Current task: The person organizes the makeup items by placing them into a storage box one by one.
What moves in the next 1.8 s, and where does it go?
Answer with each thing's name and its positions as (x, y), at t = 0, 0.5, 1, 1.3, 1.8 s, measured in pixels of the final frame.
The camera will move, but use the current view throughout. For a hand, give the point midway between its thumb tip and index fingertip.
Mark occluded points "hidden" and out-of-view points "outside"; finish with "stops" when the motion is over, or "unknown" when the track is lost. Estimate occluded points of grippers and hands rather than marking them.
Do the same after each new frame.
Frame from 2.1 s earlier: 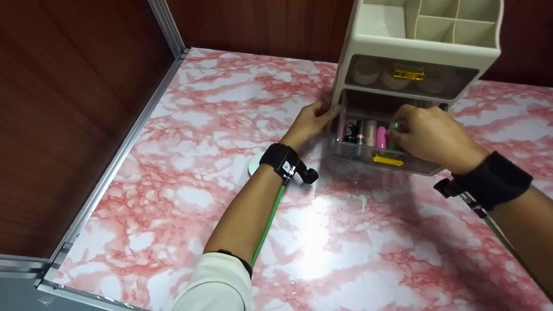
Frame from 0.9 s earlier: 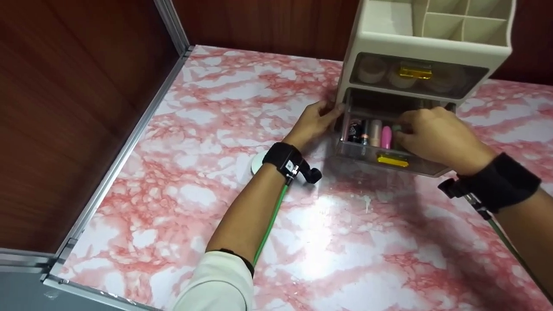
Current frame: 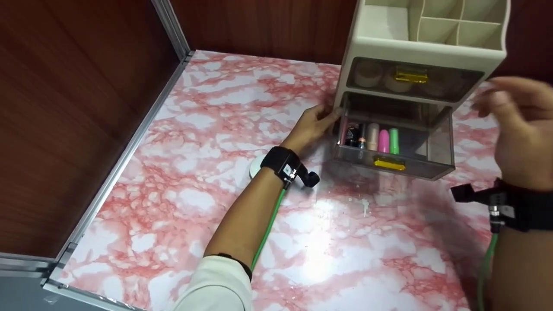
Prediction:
left hand: (344, 111) (342, 112) (344, 111) (344, 104) (321, 65)
right hand: (492, 87) (487, 103) (444, 126) stops

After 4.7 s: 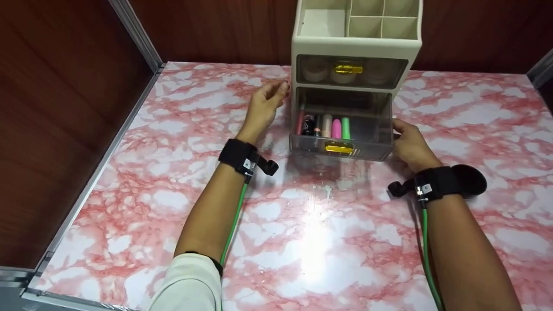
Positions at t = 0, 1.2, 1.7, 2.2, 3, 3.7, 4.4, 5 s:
black lipstick with clear tip: hidden (391, 166) (419, 173) (405, 162) (394, 105) (377, 104) (355, 130) (354, 130)

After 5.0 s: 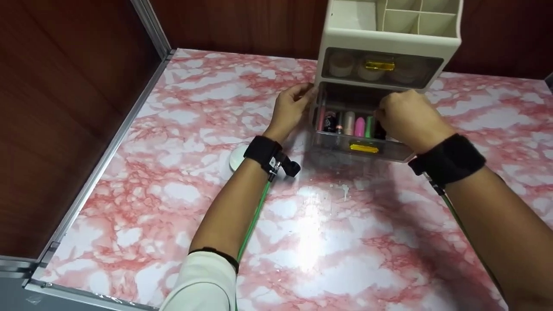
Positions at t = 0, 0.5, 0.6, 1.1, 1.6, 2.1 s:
left hand: (322, 85) (321, 85) (321, 84) (321, 85) (313, 81) (299, 73)
right hand: (387, 112) (387, 115) (388, 114) (394, 103) (441, 101) (462, 108)

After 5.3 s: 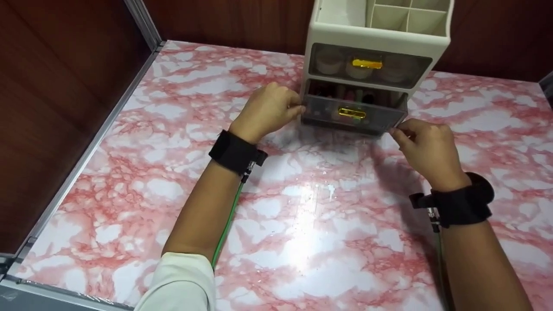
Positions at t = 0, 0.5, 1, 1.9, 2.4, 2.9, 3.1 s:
left hand: (306, 110) (305, 104) (311, 102) (311, 98) (304, 88) (306, 98) (304, 98)
right hand: (397, 129) (397, 124) (396, 121) (392, 120) (381, 126) (359, 123) (355, 121)

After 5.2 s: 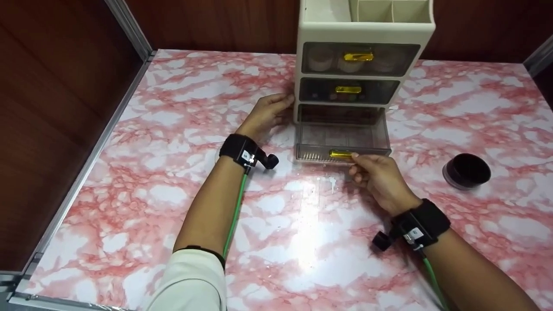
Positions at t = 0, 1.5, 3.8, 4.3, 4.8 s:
clear plastic drawer with gold handle: (342, 139) (329, 142) stops
round jar with black lid: (467, 172) (467, 172) hidden hidden (388, 171)
right hand: (354, 158) (412, 166) unknown

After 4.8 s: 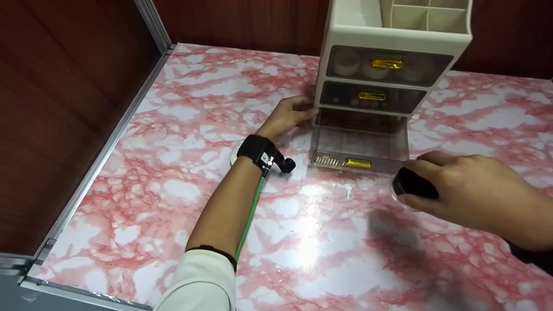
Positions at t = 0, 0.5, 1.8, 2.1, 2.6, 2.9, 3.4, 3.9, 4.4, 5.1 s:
round jar with black lid: (416, 185) (388, 164) (332, 125) (330, 132) (330, 136) stops
right hand: (407, 179) (380, 160) (329, 126) (329, 132) stops

